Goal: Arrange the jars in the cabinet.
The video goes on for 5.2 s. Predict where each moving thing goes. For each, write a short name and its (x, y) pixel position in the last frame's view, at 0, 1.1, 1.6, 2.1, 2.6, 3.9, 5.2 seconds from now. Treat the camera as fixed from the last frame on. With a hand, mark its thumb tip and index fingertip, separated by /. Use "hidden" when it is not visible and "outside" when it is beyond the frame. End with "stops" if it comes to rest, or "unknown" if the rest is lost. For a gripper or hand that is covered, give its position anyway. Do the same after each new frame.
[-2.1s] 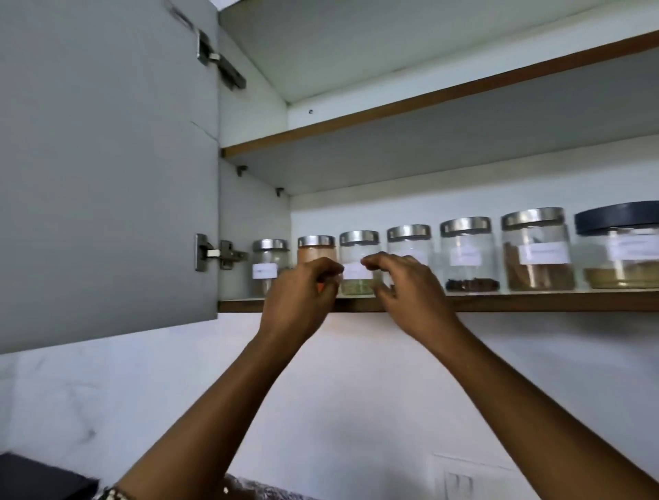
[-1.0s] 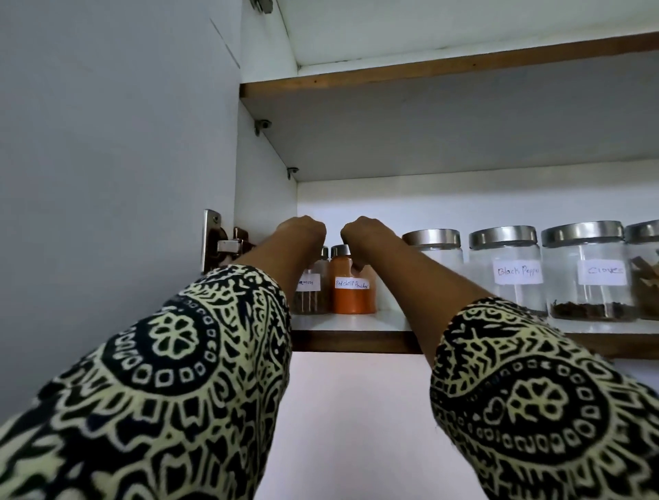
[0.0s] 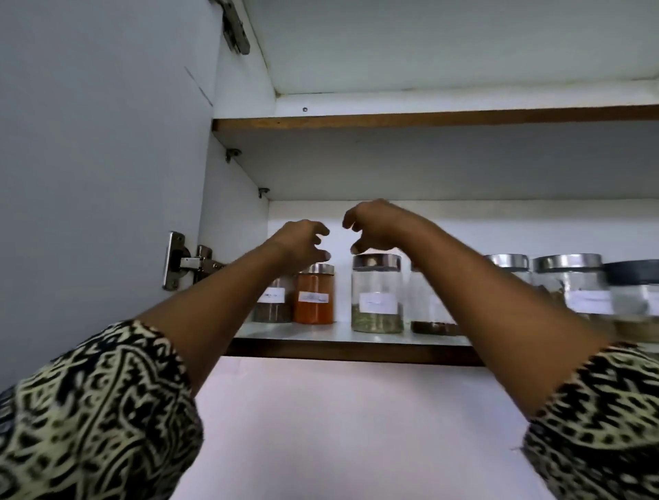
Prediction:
green fennel jar: (377, 294) (365, 296) (358, 297) (357, 291) stops
steel-lid black pepper jar: (432, 302) (408, 297) (398, 297) (409, 297) stops
steel-lid cloves jar: (508, 268) (508, 268) (508, 268) (508, 268) (511, 298) (444, 297) (449, 290)
steel-lid cinnamon jar: (573, 286) (573, 286) (573, 286) (573, 286) (564, 300) (484, 299) (564, 310)
left hand: (331, 255)/(327, 228) (373, 277)/(374, 265) (366, 278)/(367, 263) (452, 246)/(444, 219) (522, 274)/(517, 253) (445, 279)/(446, 263) (642, 279)/(622, 271)
right hand: (351, 249)/(344, 219) (401, 285)/(401, 262) (393, 287)/(393, 261) (467, 247)/(456, 222) (581, 282)/(554, 259) (488, 284)/(473, 265) outside

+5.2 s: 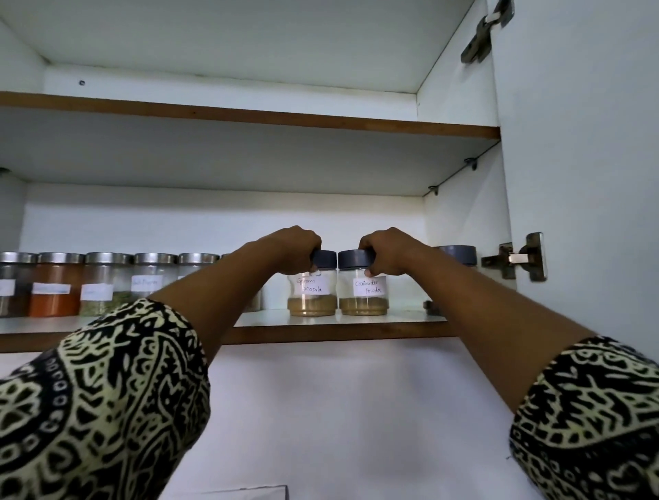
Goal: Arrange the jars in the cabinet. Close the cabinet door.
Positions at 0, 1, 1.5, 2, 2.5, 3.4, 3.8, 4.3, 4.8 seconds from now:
grey-lid garam masala jar: (312, 283) (281, 285) stops
grey-lid coriander powder jar: (362, 282) (320, 285) (319, 284) (326, 283) stops
grey-lid black pepper jar: (454, 270) (454, 270) (454, 270) (454, 270) (449, 281) (374, 286) (373, 289) (384, 290) (384, 290)
left hand: (314, 263)/(312, 256) (282, 271)/(282, 262) (289, 273)/(287, 251) (384, 304)/(378, 278) (382, 364)/(377, 318) (374, 352)/(378, 309) (372, 350)/(378, 310) (374, 382)/(371, 314) (395, 424)/(383, 358)
right hand: (366, 273)/(362, 253) (322, 276)/(320, 259) (320, 275)/(320, 245) (390, 269)/(381, 244) (454, 266)/(441, 248) (366, 269)/(361, 260) (366, 271)/(359, 263) (379, 265)/(372, 246) (447, 335)/(434, 311)

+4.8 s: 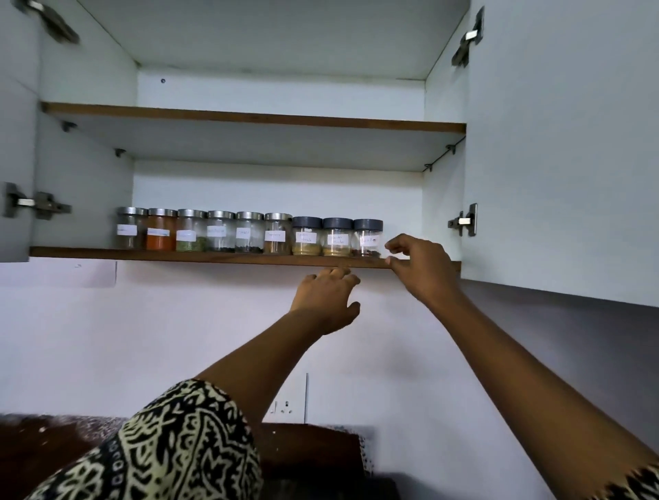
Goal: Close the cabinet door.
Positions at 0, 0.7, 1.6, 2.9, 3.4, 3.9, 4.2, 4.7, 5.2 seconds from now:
wood-grain cabinet door: (566, 144) (566, 144) outside (360, 132) (343, 148) (292, 115) stops
wood-grain cabinet door: (16, 134) (16, 134) (16, 134) (16, 134) (16, 134) (16, 134) (16, 134) (16, 134) outside
left hand: (360, 298)/(359, 270) outside outside (249, 231)/(255, 195) (255, 233)/(258, 199) (228, 221)/(237, 191) (22, 182)/(49, 158) unknown
right hand: (389, 256)/(386, 244) outside outside (236, 245)/(268, 199) (239, 244)/(271, 205) (246, 231)/(265, 192) (66, 166)/(90, 137) unknown

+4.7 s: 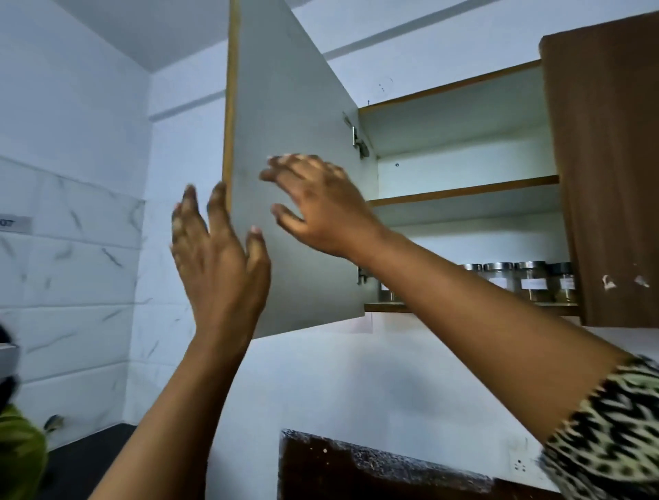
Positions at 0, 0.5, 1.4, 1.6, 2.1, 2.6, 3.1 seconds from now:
wood-grain cabinet door: (610, 175) (610, 175) (610, 175) (610, 175) outside outside outside
wood-grain cabinet door: (293, 165) (317, 170) (454, 203) (451, 207) (446, 208) (438, 208) (438, 212)
left hand: (249, 228)/(217, 184) (275, 251)/(259, 216) (594, 269)/(551, 224) (592, 268)/(553, 230) (567, 265)/(550, 237) (555, 268)/(542, 241) (558, 253)/(544, 226)
right hand: (271, 202)/(260, 170) (266, 216)/(256, 183) (580, 237)/(562, 202) (581, 241)/(568, 208) (591, 248)/(597, 219) (582, 254)/(590, 225) (573, 244)/(584, 216)

